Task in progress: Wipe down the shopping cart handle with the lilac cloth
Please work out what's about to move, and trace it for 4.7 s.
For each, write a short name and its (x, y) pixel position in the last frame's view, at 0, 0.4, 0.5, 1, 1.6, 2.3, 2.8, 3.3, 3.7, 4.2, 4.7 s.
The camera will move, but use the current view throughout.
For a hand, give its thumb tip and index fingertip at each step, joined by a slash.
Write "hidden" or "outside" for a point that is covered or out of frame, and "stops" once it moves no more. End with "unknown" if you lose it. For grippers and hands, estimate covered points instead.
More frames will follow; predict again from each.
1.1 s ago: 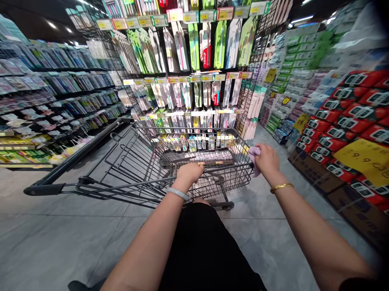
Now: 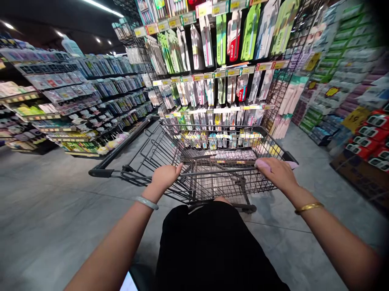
black wire shopping cart: (204, 162) (202, 162) (206, 162) (205, 163) (197, 165) (181, 172) (175, 175) (161, 175) (144, 186) (146, 192) (128, 194)
lilac cloth: (265, 165) (214, 172) (221, 173) (185, 176) (187, 177) (152, 190) (146, 195) (140, 197) (132, 200) (138, 201) (147, 189)
left hand: (182, 164)/(174, 176) (181, 164)/(175, 175) (178, 166)/(171, 175) (163, 170)/(156, 178) (160, 174)/(154, 181) (141, 186)/(137, 193) (131, 194)/(130, 199) (126, 199)/(122, 207) (76, 224)/(83, 216) outside outside
right hand: (256, 165)/(255, 161) (211, 179)/(210, 168) (219, 179)/(216, 168) (180, 180)/(181, 170) (186, 183)/(183, 172) (154, 192)/(150, 187) (148, 198)/(143, 192) (135, 208)/(140, 193) (124, 207)/(135, 197) (130, 207)/(136, 201) (139, 194)/(141, 190)

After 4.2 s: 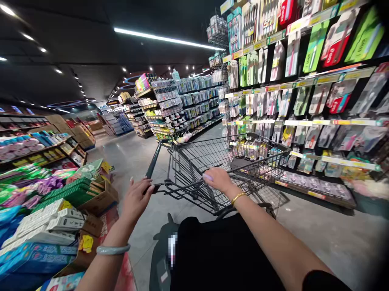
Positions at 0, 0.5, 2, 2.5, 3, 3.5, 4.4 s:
black wire shopping cart: (216, 171) (207, 167) (217, 163) (231, 161) (237, 164) (251, 167) (262, 169)
lilac cloth: (208, 176) (214, 171) (275, 165) (262, 157) (259, 158) (254, 174) (329, 174)
left hand: (154, 187)/(154, 185) (157, 190)/(162, 192) (219, 190)/(207, 187) (246, 197)/(246, 174) (232, 205)/(233, 192) (275, 242)/(275, 216) (275, 236)/(285, 225)
right hand: (204, 178)/(207, 176) (209, 172)/(210, 170) (277, 158)/(273, 158) (250, 157)/(257, 159) (249, 163)/(253, 165) (253, 179)/(256, 179) (356, 178)/(339, 178)

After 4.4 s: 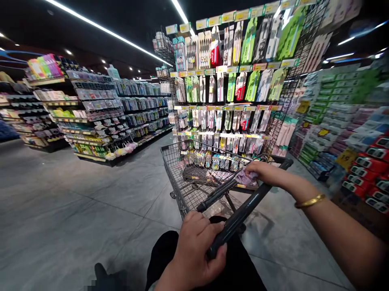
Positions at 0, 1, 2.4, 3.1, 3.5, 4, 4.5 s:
black wire shopping cart: (207, 182) (212, 180) (205, 174) (205, 173) (207, 175) (205, 176) (202, 173)
lilac cloth: (246, 175) (245, 197) (202, 209) (214, 204) (229, 193) (229, 191) (229, 187)
left hand: (220, 246)/(226, 231) (206, 233)/(213, 230) (185, 233)/(194, 230) (185, 231)/(195, 230) (191, 225)/(196, 227) (210, 223)/(200, 223) (193, 222)/(189, 221)
right hand: (257, 176)/(251, 178) (243, 214)/(245, 195) (200, 245)/(200, 217) (218, 210)/(216, 201) (228, 202)/(226, 190) (231, 198)/(227, 187) (228, 192)/(225, 182)

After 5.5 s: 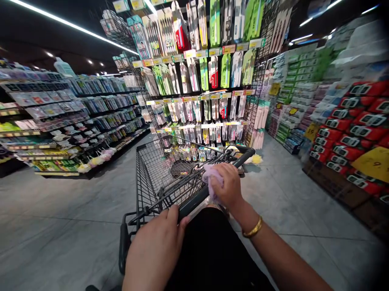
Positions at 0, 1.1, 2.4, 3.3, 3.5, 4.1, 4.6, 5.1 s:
lilac cloth: (212, 177) (209, 181) (224, 169) (240, 160) (226, 179) (232, 203) (243, 180) (259, 163)
left hand: (180, 218)/(175, 218) (175, 222)/(172, 222) (188, 215)/(184, 209) unknown
right hand: (210, 183)/(208, 176) (210, 202)/(205, 191) (223, 174)/(219, 168) (235, 159)/(233, 162) (229, 189)/(223, 181) (240, 215)/(230, 207) (244, 194)/(243, 186) (247, 174)/(249, 169)

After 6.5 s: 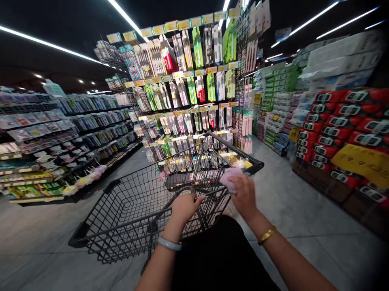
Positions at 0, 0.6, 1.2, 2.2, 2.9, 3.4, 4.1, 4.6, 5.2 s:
lilac cloth: (231, 179) (228, 189) (223, 198) (220, 191) (213, 192) (207, 193) (201, 194) (186, 201) (185, 201)
left hand: (203, 196)/(194, 204) (205, 196)/(195, 205) (226, 211)/(218, 182) (215, 197)/(213, 185) (218, 199)/(212, 183) (209, 199)/(203, 188) (200, 200)/(199, 189) (183, 205)/(184, 197) (179, 205)/(182, 197)
right hand: (233, 190)/(227, 183) (236, 202)/(231, 195) (227, 207)/(222, 200) (230, 166)/(231, 170) (209, 181)/(212, 182) (212, 181)/(213, 181) (211, 178)/(213, 179) (192, 182)/(197, 187) (193, 187)/(198, 188)

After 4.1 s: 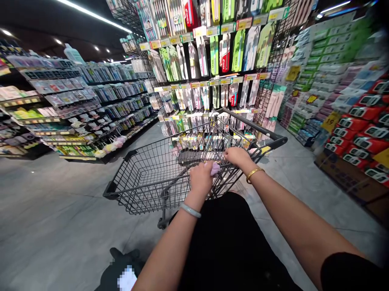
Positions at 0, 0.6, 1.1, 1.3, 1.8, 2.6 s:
black wire shopping cart: (177, 171) (179, 171) (181, 170) (182, 170) (184, 167) (179, 169)
lilac cloth: (213, 168) (198, 172) (197, 172) (187, 174) (190, 178) (206, 168)
left hand: (212, 174)/(212, 163) (195, 175)/(197, 169) (192, 175)/(195, 169) (185, 178)/(188, 170) (187, 182)/(191, 171) (201, 173)/(202, 167)
right hand: (226, 155)/(227, 157) (205, 156)/(210, 162) (206, 161)/(210, 163) (205, 161)/(209, 163) (206, 160)/(210, 163) (209, 157)/(210, 160)

